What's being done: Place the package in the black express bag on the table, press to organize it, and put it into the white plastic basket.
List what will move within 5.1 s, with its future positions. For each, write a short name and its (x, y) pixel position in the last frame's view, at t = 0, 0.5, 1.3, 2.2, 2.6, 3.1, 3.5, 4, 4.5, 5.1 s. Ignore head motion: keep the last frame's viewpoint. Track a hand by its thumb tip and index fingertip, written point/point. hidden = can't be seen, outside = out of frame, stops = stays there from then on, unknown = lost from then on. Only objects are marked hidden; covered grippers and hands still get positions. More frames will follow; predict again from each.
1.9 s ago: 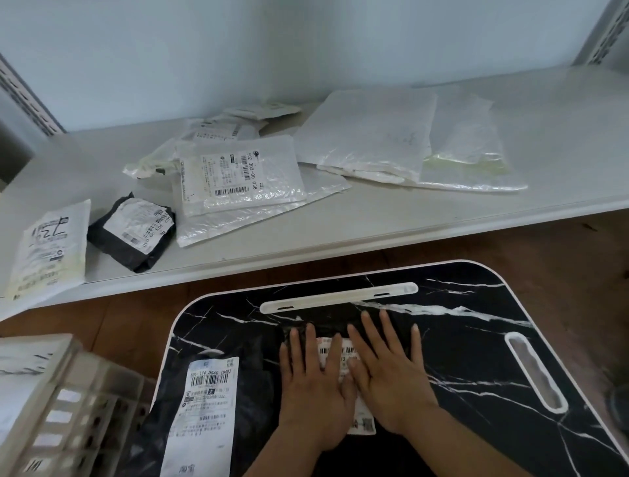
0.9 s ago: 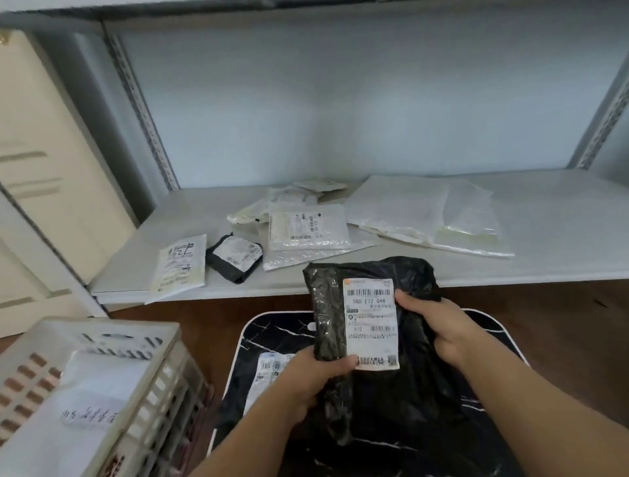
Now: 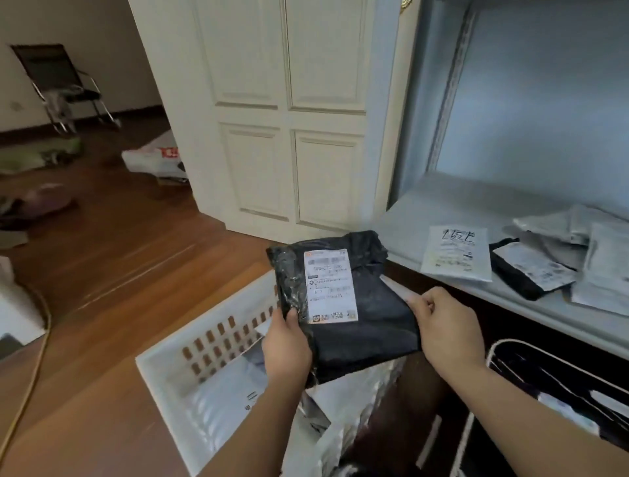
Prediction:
large crinkled black express bag: (342, 305) (266, 397) (258, 415) (292, 392) (292, 392) hidden hidden hidden hidden hidden
flat black express bag: (560, 421) hidden hidden (559, 449) (579, 467) outside outside outside outside outside
left hand: (285, 307)/(284, 310) (244, 427)/(204, 409) (307, 418)/(274, 390) (518, 372)/(486, 354) (557, 420)/(508, 403) (596, 461)/(582, 437) outside outside outside outside
right hand: (414, 290)/(423, 312) (308, 389)/(315, 375) (302, 400)/(309, 388) (599, 423)/(606, 424) outside outside outside outside outside outside

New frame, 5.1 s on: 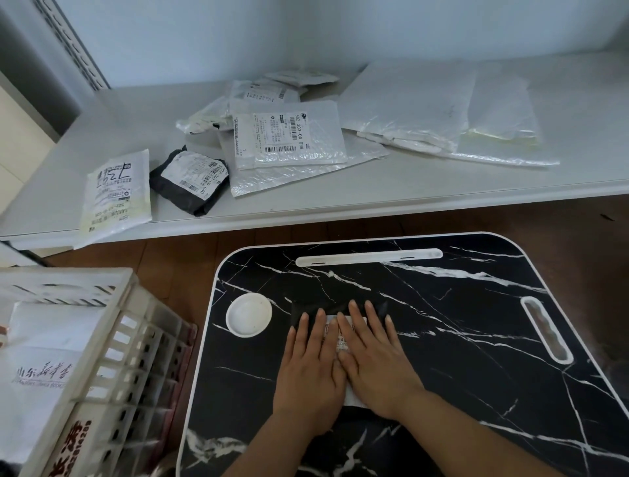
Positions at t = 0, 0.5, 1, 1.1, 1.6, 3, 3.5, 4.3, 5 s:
flat black express bag: (342, 359) (346, 362) (345, 361) (345, 362) (344, 360) (340, 355) (344, 362) (356, 393) (104, 322)
left hand: (340, 359)/(332, 323) (338, 350)/(333, 322) (342, 347)/(336, 309) (338, 348)/(329, 308) (345, 402)/(335, 341) (335, 340)/(330, 313) (337, 333)/(315, 294) (328, 358)/(314, 345) (100, 306)/(94, 289)
right hand: (340, 344)/(341, 307) (347, 350)/(348, 314) (346, 353)/(342, 309) (341, 363)/(344, 312) (342, 388)/(351, 341) (344, 329)/(346, 315) (339, 335)/(351, 294) (358, 341)/(360, 330) (156, 256)/(161, 253)

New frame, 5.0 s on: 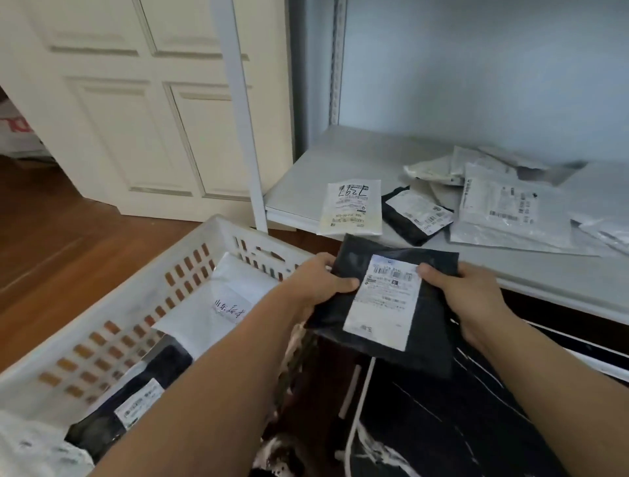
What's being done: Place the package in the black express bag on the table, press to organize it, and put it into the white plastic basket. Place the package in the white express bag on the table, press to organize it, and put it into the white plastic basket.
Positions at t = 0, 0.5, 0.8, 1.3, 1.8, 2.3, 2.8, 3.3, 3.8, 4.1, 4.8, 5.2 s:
flat black express bag: (388, 303) (260, 304) (269, 317) stops
white express bag marked 7397: (352, 208) (352, 208) (352, 208) (352, 208) (365, 178) (504, 419) (529, 448) (518, 446) (513, 444) (503, 442) (520, 446) outside
left hand: (359, 287)/(350, 272) (238, 286)/(234, 277) (279, 337)/(285, 307) (310, 228)/(305, 250) (341, 207)/(345, 206) (468, 331)/(479, 343) (523, 423)/(503, 382) (517, 445)/(499, 398) (508, 445)/(492, 404) (491, 451)/(466, 412) (499, 459)/(474, 378) (495, 471)/(481, 451)
right hand: (416, 268)/(417, 267) (298, 288)/(300, 276) (304, 286)/(303, 273) (338, 281)/(341, 268) (480, 303)/(485, 295) (589, 386)/(580, 396) (554, 433)/(550, 412) (515, 455)/(524, 414) (510, 454)/(518, 416) (502, 451)/(498, 414) (523, 469)/(566, 420) outside/(563, 430)

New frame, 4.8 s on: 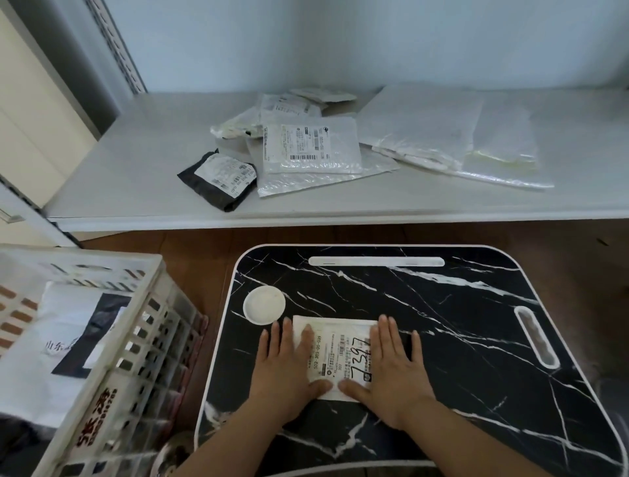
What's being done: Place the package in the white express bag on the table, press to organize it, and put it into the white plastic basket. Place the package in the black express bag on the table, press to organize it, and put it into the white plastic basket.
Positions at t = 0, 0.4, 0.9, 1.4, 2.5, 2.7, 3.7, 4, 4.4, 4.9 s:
white express bag marked 7397: (336, 358) (355, 390) (314, 316) (123, 272) (57, 328) (57, 329) (59, 323) stops
small black express bag: (219, 179) (219, 179) (219, 179) (219, 179) (219, 179) (219, 179) (218, 175) (235, 203) (363, 342) (376, 365)
left hand: (331, 374)/(305, 315) (323, 386)/(314, 375) (281, 322)/(271, 304) (68, 289)/(71, 299) (113, 321)/(91, 310) (115, 319)/(93, 308) (238, 214)/(234, 189) (253, 230)/(259, 230) (370, 352)/(374, 337) (363, 366)/(362, 342)
right hand: (338, 376)/(377, 318) (361, 389)/(372, 328) (332, 302)/(332, 306) (120, 283)/(129, 284) (90, 320)/(106, 308) (80, 316)/(102, 309) (308, 224)/(311, 229) (296, 215)/(298, 230) (369, 332)/(379, 327) (385, 342)/(383, 322)

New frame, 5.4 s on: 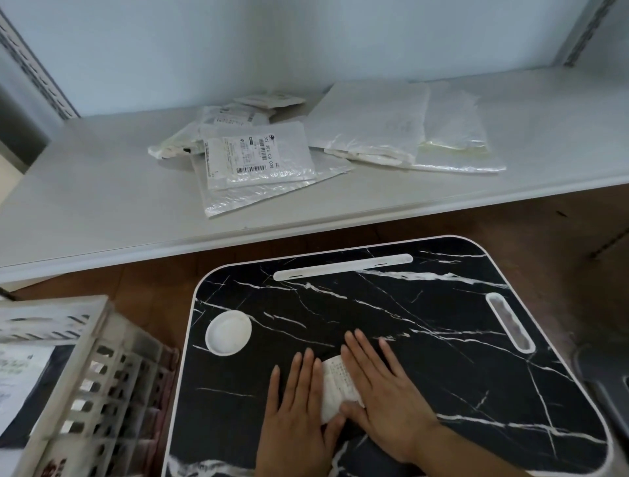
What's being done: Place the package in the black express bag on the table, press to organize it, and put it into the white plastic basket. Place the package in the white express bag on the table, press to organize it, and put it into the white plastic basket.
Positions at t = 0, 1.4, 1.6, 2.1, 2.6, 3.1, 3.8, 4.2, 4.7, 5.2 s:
small black express bag: (339, 389) (353, 385) (340, 398) (234, 331) outside outside outside hidden hidden hidden
white padded express bag with barcode label: (258, 155) (258, 155) (258, 155) (258, 155) (258, 155) (258, 155) (258, 155) (258, 155) (258, 155) (287, 164)
left hand: (341, 405)/(312, 366) (356, 398)/(342, 341) (350, 400)/(312, 354) (207, 338)/(220, 323) outside outside outside (44, 338)/(49, 325) (242, 183)/(223, 160) (241, 181)/(243, 162)
right hand: (337, 395)/(345, 346) (357, 393)/(366, 366) (355, 394)/(375, 351) (233, 339)/(229, 326) outside outside outside (139, 317)/(150, 284) (310, 226)/(313, 202) (309, 231)/(303, 194)

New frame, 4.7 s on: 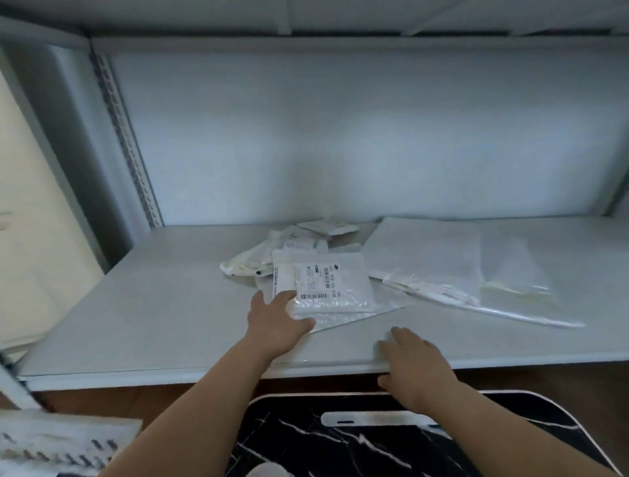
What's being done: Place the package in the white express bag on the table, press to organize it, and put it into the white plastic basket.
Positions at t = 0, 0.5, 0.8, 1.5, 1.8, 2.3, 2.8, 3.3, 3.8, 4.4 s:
white padded express bag with barcode label: (322, 282) (347, 293) (360, 297) outside outside outside outside outside outside (341, 457)
left hand: (312, 316)/(293, 288) (305, 308)/(308, 289) (335, 302)/(333, 300) outside/(311, 463) outside outside outside outside/(372, 471) outside/(313, 455) outside/(273, 460)
right hand: (376, 369)/(376, 339) (373, 373)/(366, 328) (389, 361)/(388, 338) outside/(412, 460) outside outside/(378, 475) outside outside outside/(420, 475) (363, 457)/(369, 441)

